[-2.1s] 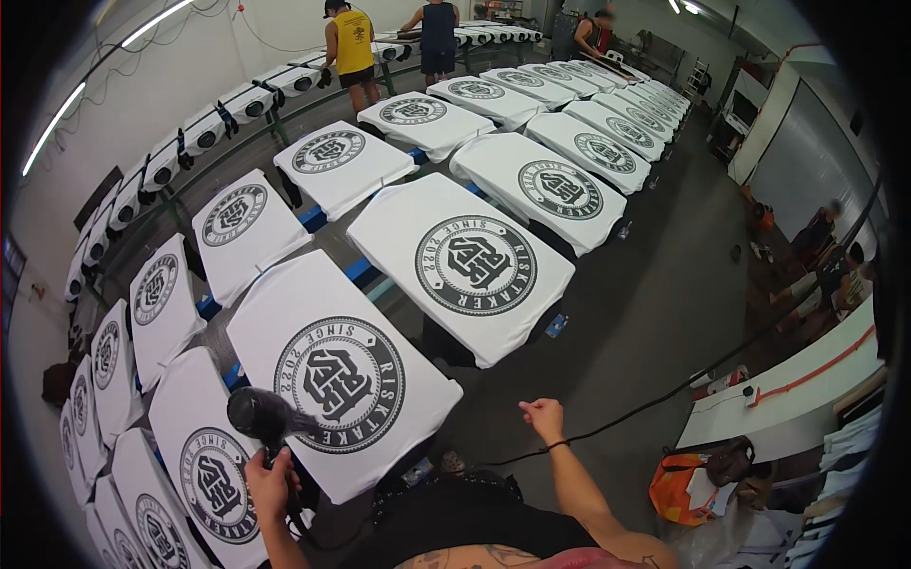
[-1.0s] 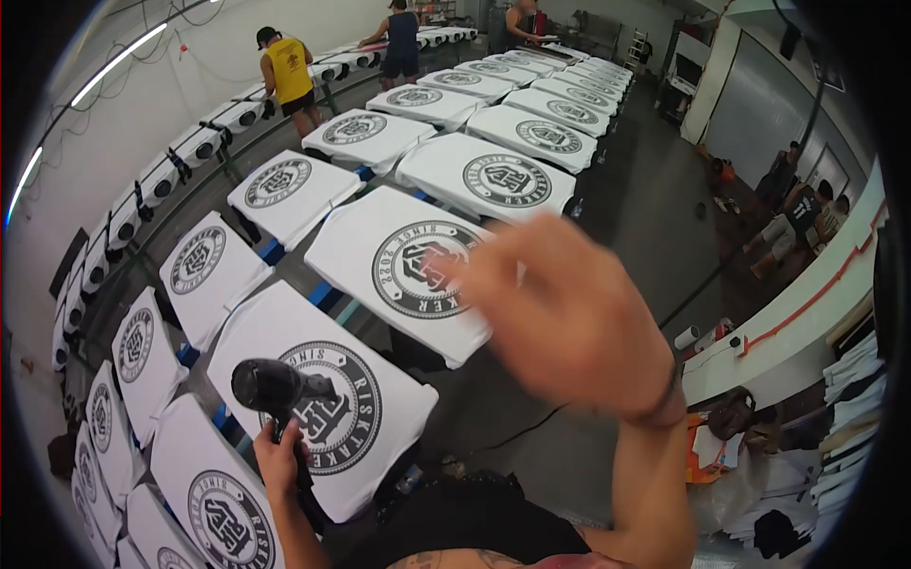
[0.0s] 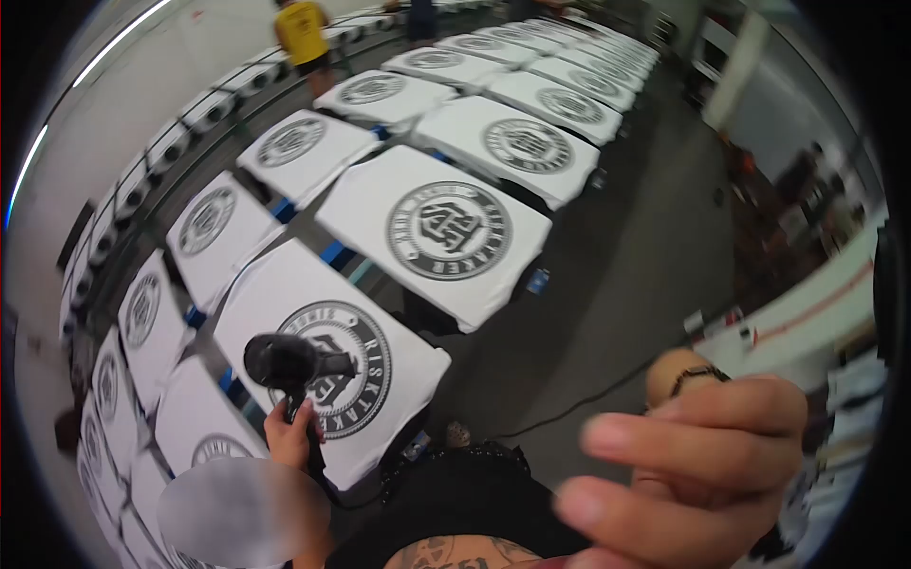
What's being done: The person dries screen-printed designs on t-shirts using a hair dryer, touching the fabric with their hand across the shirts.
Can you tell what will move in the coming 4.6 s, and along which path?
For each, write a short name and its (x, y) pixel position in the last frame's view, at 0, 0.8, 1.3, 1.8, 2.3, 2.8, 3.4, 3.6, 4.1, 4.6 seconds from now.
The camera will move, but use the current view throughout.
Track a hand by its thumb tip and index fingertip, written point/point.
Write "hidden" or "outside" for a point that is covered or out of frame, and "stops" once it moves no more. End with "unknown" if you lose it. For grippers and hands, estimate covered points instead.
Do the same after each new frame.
black hair dryer: (288, 364) (295, 353) (282, 377) (314, 350) (311, 360) (297, 376) (308, 339) (306, 333) (298, 354) (316, 339)
black power cord: (605, 391) (605, 391) (605, 391) (605, 391) (605, 391) (605, 391) (719, 420) (701, 343) stops
left hand: (308, 401)/(306, 406) (314, 391)/(312, 396) (303, 413)/(304, 418) (321, 383)/(320, 391) (331, 399)/(330, 404) (319, 412)/(318, 419) (326, 379)/(324, 385) (325, 373)/(322, 381) (317, 392)/(317, 397) (335, 382)/(331, 388)
right hand: (561, 522)/(581, 495) (575, 113)/(579, 116) outside (854, 259)/(849, 253) (590, 69)/(602, 79) (567, 258)/(576, 259) (786, 295)/(789, 294) (564, 325)/(571, 322) (551, 445)/(556, 452) (557, 440)/(559, 445)

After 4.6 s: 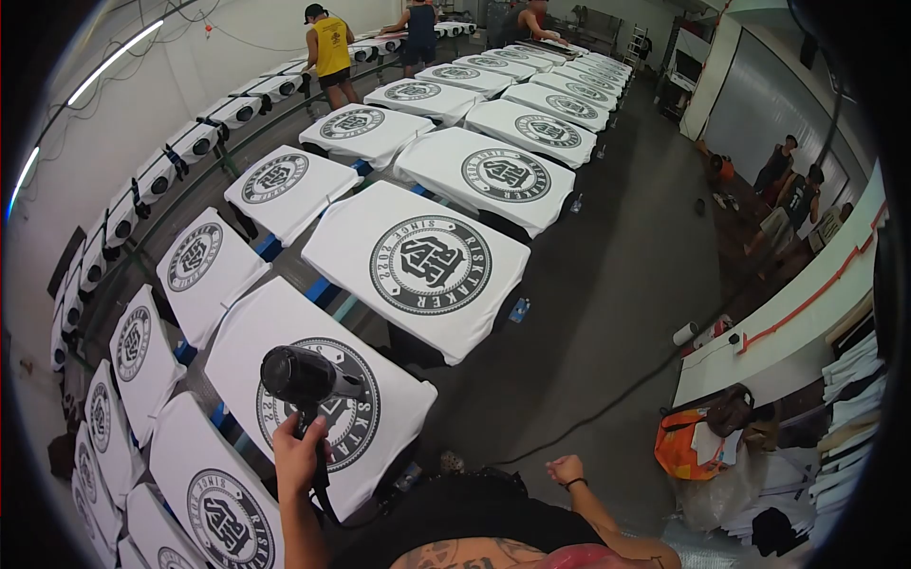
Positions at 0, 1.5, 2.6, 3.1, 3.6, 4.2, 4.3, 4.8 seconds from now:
black hair dryer: (303, 378) (402, 397) (288, 397) (279, 358) (300, 381) (223, 436) (227, 417) (216, 364)
left hand: (323, 419)/(320, 425) (400, 451)/(383, 428) (307, 432)/(294, 425) (294, 392)/(283, 387) (319, 417)/(307, 413) (247, 459)/(239, 461) (246, 442)/(240, 444) (229, 389)/(222, 391)
right hand: (550, 463)/(553, 468) (511, 401)/(507, 407) (516, 393)/(512, 402) (507, 398)/(504, 405) (424, 398)/(421, 387) (350, 401)/(343, 368) stops

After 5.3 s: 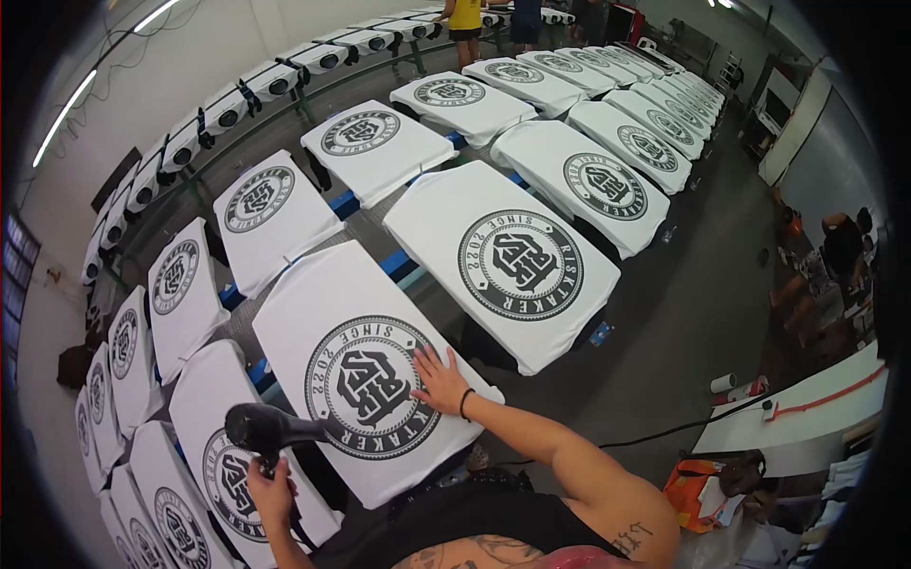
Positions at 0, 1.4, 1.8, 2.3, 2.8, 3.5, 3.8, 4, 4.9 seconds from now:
black hair dryer: (265, 431) (333, 322) (325, 406) (294, 331) (278, 427) (524, 298) (573, 233) (578, 205) (549, 253)
black power cord: (683, 427) (683, 427) (683, 427) (683, 427) (683, 427) (683, 427) (766, 329) (752, 301) (771, 144)
left hand: (283, 458)/(273, 457) (344, 361)/(331, 356) (344, 444)/(327, 437) (297, 368)/(284, 362) (289, 453)/(276, 449) (533, 335)/(510, 329) (580, 265)/(560, 259) (588, 233)/(568, 229) (571, 275)/(549, 279)

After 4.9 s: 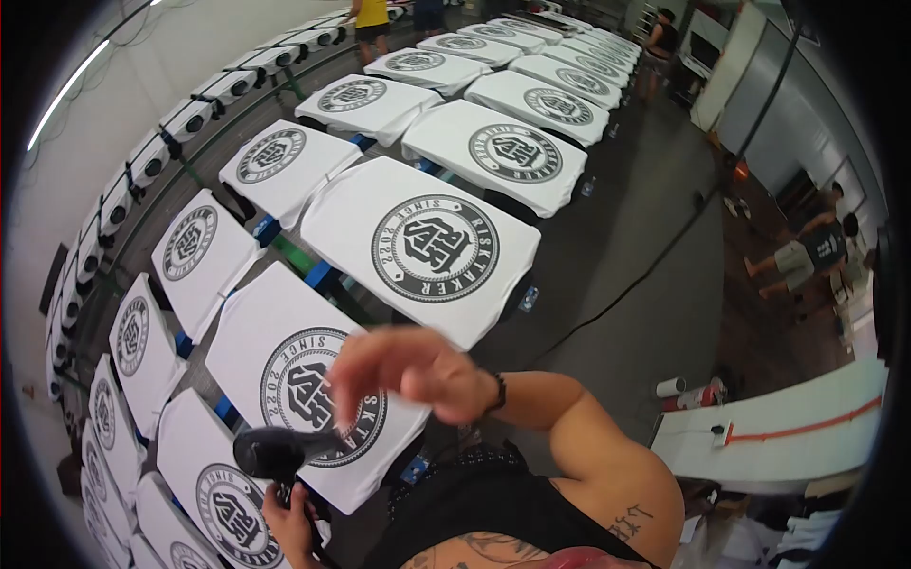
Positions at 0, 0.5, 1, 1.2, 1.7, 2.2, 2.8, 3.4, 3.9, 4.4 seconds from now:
black hair dryer: (276, 455) (216, 411) (254, 335) (281, 334) (303, 376) (308, 346) (318, 329) (301, 332) (300, 429) (224, 430)
black power cord: (669, 245) (669, 245) (669, 245) (669, 245) (669, 245) (669, 245) (684, 318) (588, 447) (620, 391) (620, 391)
left hand: (297, 483)/(285, 479) (228, 436)/(226, 438) (261, 365)/(259, 367) (284, 366)/(280, 365) (309, 412)/(296, 399) (314, 383)/(304, 373) (320, 367)/(316, 362) (318, 376)/(302, 370) (309, 466)/(299, 458) (239, 462)/(227, 453)
right hand: (423, 371)/(340, 375) (309, 534)/outside outside (428, 554)/(300, 554) (403, 385)/(403, 368) (406, 384)/(411, 362) unknown

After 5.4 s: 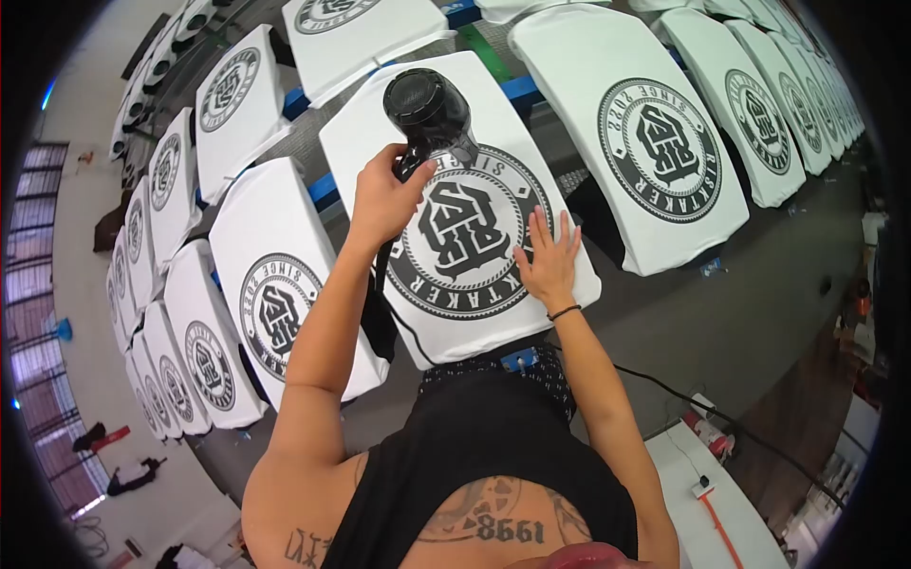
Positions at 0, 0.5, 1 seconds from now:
black hair dryer: (427, 114) (320, 222) (334, 144)
left hand: (431, 164)/(412, 157) (335, 267)/(323, 259) (349, 184)/(336, 182)

